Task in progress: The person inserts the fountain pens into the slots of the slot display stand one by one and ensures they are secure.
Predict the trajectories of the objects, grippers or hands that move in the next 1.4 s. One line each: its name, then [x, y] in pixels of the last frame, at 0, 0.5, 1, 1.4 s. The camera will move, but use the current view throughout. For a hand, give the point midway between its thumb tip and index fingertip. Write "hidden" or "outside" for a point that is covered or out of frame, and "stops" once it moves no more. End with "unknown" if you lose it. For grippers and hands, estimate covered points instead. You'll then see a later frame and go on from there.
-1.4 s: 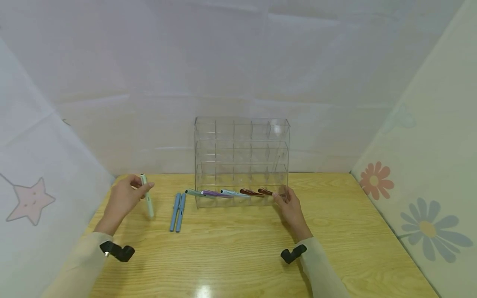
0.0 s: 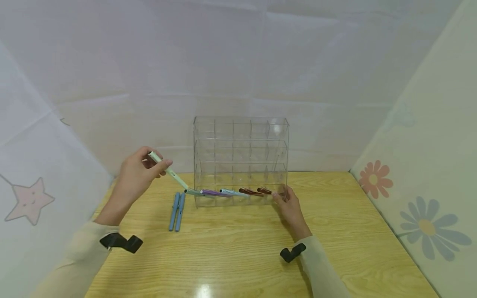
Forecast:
pale green fountain pen: [170, 171] [196, 164] [219, 165] [231, 163]
left hand: [161, 162] [187, 158] [210, 157] [220, 156]

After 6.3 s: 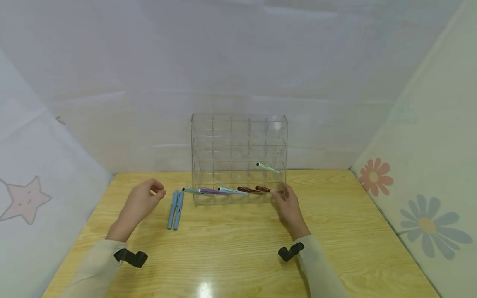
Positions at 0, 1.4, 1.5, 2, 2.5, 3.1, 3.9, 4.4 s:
blue fountain pen: [172, 209] [163, 208] [163, 208] [154, 207] [154, 194] [158, 182] [170, 166] [184, 160]
left hand: [159, 191] [164, 201] [163, 201] [156, 199] [154, 184] [154, 174] [162, 159] [174, 155]

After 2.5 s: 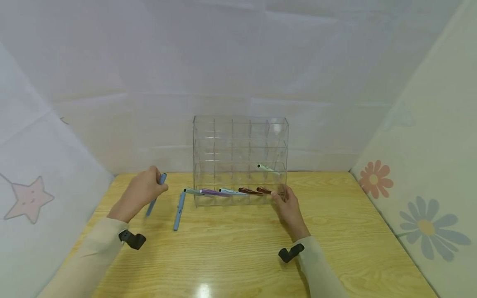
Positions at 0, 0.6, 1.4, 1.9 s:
blue fountain pen: [156, 195] [161, 183] [173, 167] [187, 161]
left hand: [156, 185] [156, 175] [165, 159] [177, 156]

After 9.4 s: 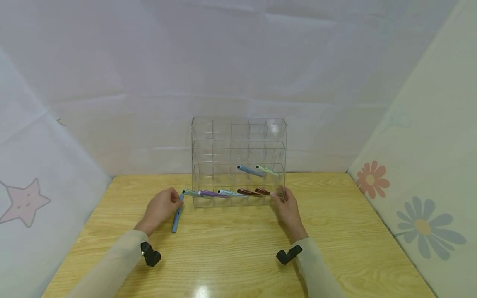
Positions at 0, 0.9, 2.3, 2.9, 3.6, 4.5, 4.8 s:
blue fountain pen: [178, 213] [177, 212] [156, 194] [155, 176] [171, 164] [207, 161] [215, 162]
left hand: [175, 202] [175, 203] [155, 178] [151, 165] [164, 156] [199, 156] [207, 158]

